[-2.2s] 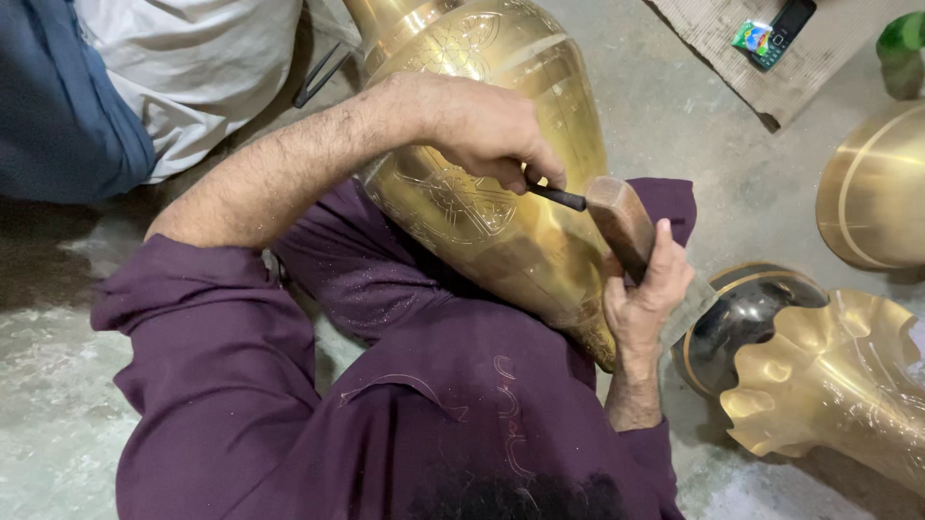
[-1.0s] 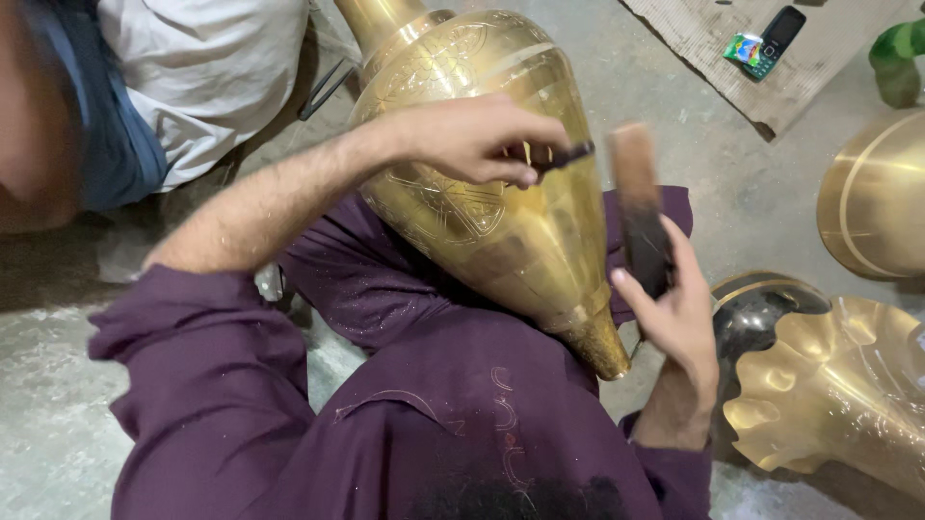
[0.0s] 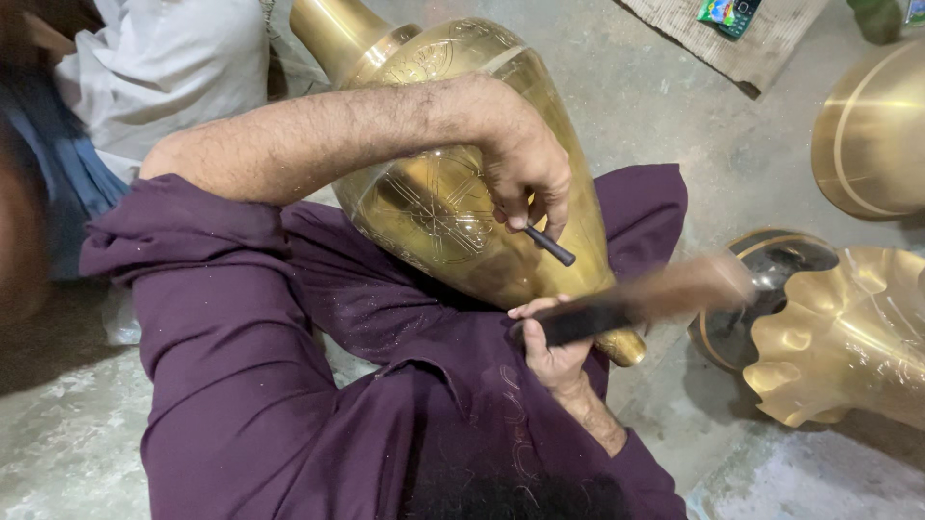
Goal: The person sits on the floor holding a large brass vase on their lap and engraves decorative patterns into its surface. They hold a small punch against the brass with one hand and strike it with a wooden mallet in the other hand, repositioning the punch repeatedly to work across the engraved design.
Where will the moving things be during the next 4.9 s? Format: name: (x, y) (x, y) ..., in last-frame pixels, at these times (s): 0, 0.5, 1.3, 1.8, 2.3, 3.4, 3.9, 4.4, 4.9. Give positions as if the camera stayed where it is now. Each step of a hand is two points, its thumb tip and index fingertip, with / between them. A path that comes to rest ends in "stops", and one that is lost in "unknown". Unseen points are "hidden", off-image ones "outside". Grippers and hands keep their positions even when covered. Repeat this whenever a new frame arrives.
small dark metal punch: (546, 243) (552, 231) (547, 226) (547, 212) (547, 193) (516, 158) (507, 153) (519, 164) (536, 190)
flat wooden mallet: (630, 303) (621, 264) (600, 248) (637, 265) (601, 249) (606, 158) (639, 114) (636, 133) (617, 196)
left hand: (508, 232)/(549, 246) (514, 227)/(555, 232) (508, 221)/(551, 229) (511, 218)/(550, 212) (511, 205)/(548, 193) (501, 183)/(517, 145) (496, 181)/(506, 144) (502, 190)/(520, 156) (505, 210)/(539, 185)
right hand: (529, 327)/(560, 298) (542, 313)/(564, 289) (531, 313)/(551, 294) (558, 311)/(581, 284) (563, 315)/(587, 276) (649, 262)/(658, 229) (647, 212)/(681, 166) (626, 248)/(646, 203) (605, 284)/(618, 261)

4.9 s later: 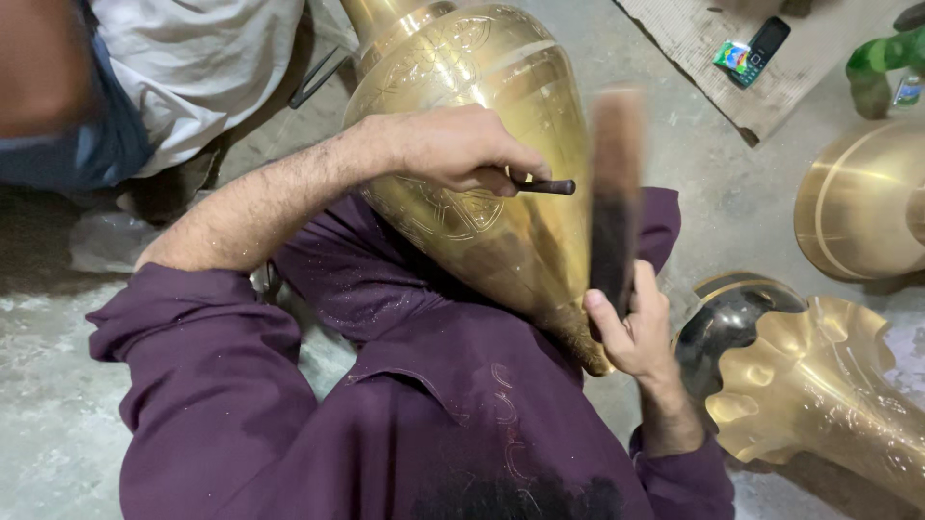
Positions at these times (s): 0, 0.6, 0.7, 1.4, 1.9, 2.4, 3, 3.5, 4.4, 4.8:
small dark metal punch: (541, 186) (542, 213) (539, 215) (535, 227) (530, 229) (525, 222) (494, 93) (509, 118) (453, 147) (444, 170)
flat wooden mallet: (614, 209) (587, 265) (614, 255) (631, 298) (580, 258) (609, 288) (727, 307) (673, 211) (613, 39) (587, 107)
left hand: (508, 201)/(544, 182) (504, 213)/(541, 210) (502, 214)/(545, 214) (496, 218)/(538, 225) (489, 215)/(526, 227) (488, 213)/(529, 224) (482, 130)/(505, 101) (506, 151)/(516, 103) (480, 162)/(456, 150) (472, 173)/(452, 164)
right hand: (589, 293)/(605, 273) (543, 310)/(570, 285) (549, 307)/(567, 290) (536, 316)/(553, 297) (519, 306)/(539, 293) (532, 313)/(558, 288) (604, 302)/(632, 290) (617, 257)/(651, 227) (680, 92)/(687, 9) (602, 108)/(527, 75)

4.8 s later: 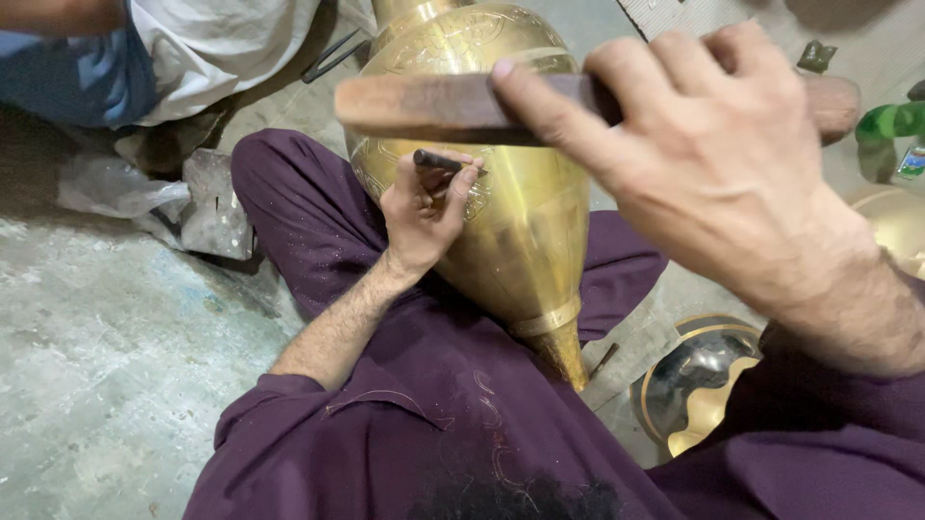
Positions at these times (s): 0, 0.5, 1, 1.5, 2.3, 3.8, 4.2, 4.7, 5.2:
small dark metal punch: (441, 162) (445, 173) (443, 159) (448, 162) (478, 140) (516, 141) (525, 140) (541, 169) (538, 207)
flat wooden mallet: (578, 110) (577, 120) (573, 101) (601, 93) (617, 82) (608, 120) (674, 124) (693, 192) (601, 251)
left hand: (468, 170)/(449, 157) (469, 173)/(443, 155) (467, 166)/(440, 143) (467, 165)/(445, 141) (485, 160)/(476, 123) (504, 169)/(524, 125) (509, 168)/(531, 131) (513, 189)/(552, 164) (502, 204)/(538, 206)
right hand: (593, 114)/(522, 68) (597, 139)/(496, 92) (591, 109)/(500, 69) (592, 119)/(507, 77) (638, 85)/(564, 49) (633, 162)/(635, 97) (647, 169)/(705, 108) (633, 222)/(706, 188) (591, 276)/(631, 250)

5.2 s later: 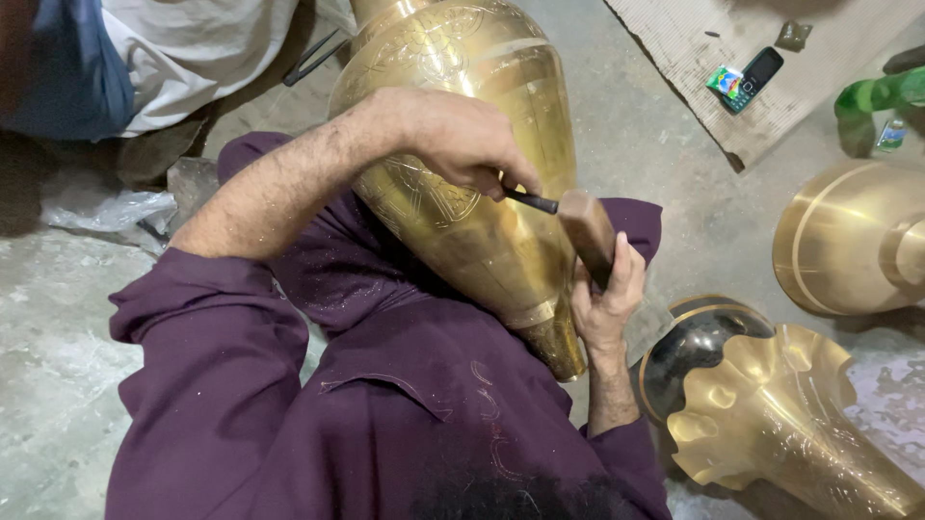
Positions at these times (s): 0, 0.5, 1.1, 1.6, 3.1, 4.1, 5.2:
small dark metal punch: (528, 199) (538, 182) (535, 176) (515, 137) hidden (524, 144) (535, 177)
flat wooden mallet: (593, 240) (637, 228) (637, 222) (617, 148) (561, 166) (673, 190) (663, 207)
left hand: (492, 198)/(528, 198) (500, 192)/(544, 183) (500, 186)/(541, 176) (497, 167)/(524, 127) (460, 184)/(444, 166) (505, 171)/(534, 130) (502, 191)/(542, 171)
right hand: (584, 264)/(621, 236) (597, 251)/(660, 218) (598, 246)/(654, 213) (641, 186)/(663, 130) (539, 188)/(439, 169) (641, 235)/(699, 189) (611, 236)/(667, 203)

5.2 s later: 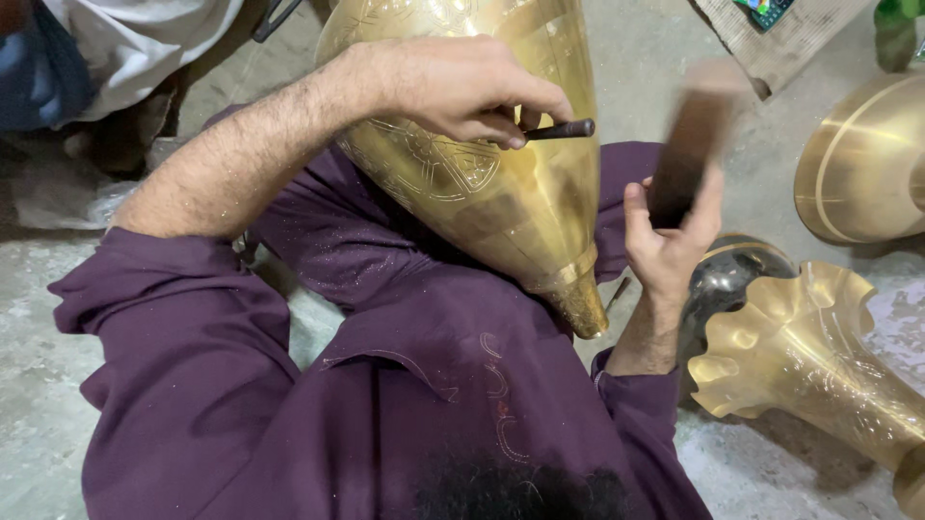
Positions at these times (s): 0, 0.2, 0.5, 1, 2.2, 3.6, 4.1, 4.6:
small dark metal punch: (554, 131) (549, 133) (556, 144) (550, 163) (568, 86) (454, 114) (489, 83) (466, 46)
flat wooden mallet: (691, 152) (626, 165) (673, 174) (613, 193) (673, 199) (605, 41) (641, 31) (658, 108)
left hand: (517, 150)/(561, 124) (520, 153)/(569, 124) (518, 159)/(564, 141) (511, 166)/(559, 165) (539, 121)/(594, 85) (473, 131)/(456, 118) (493, 110)/(487, 76) (476, 83)/(476, 37)
right hand: (632, 186)/(695, 146) (617, 187)/(651, 162) (622, 176)/(671, 157) (596, 197)/(628, 187) (622, 201)/(651, 192) (687, 6)/(685, 4) (697, 52)/(722, 15) (620, 165)/(640, 146)

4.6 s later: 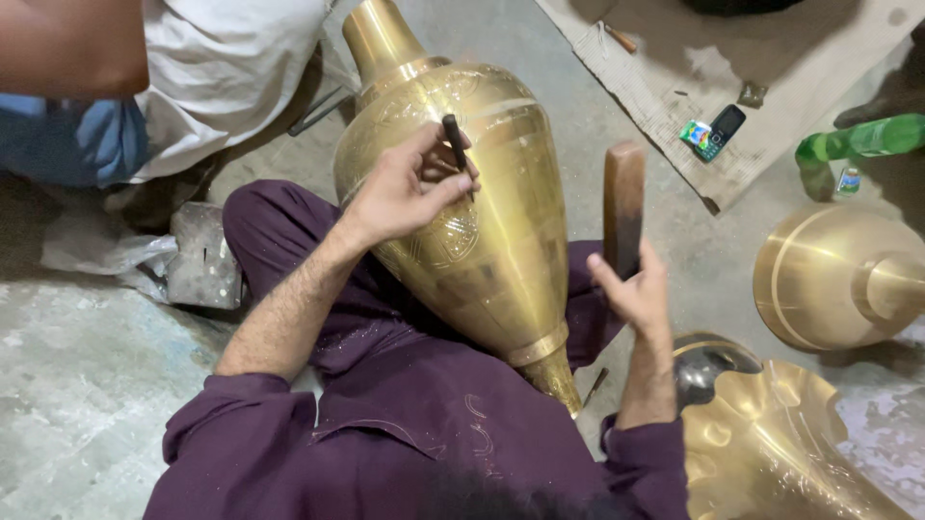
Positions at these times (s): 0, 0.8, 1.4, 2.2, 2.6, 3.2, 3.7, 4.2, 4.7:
small dark metal punch: (458, 150) (511, 162) (529, 177) (533, 216) (529, 196) (494, 168) (522, 182) (490, 166) (443, 186)
flat wooden mallet: (623, 214) (607, 243) (600, 245) (646, 249) (659, 218) (642, 119) (597, 182) (615, 121) (525, 137)
left hand: (465, 178)/(467, 144) (496, 192)/(519, 151) (509, 202)/(536, 172) (503, 225)/(545, 214) (505, 214)/(542, 190) (488, 194)/(502, 155) (498, 205)/(526, 173) (482, 190)/(496, 152) (464, 203)/(444, 187)
right hand: (593, 259)/(610, 244) (576, 279)/(603, 246) (576, 282)/(608, 241) (600, 269)/(647, 241) (611, 246)/(658, 212) (617, 183)/(659, 109) (607, 223)/(627, 169) (615, 169)/(646, 103) (565, 139)/(504, 84)

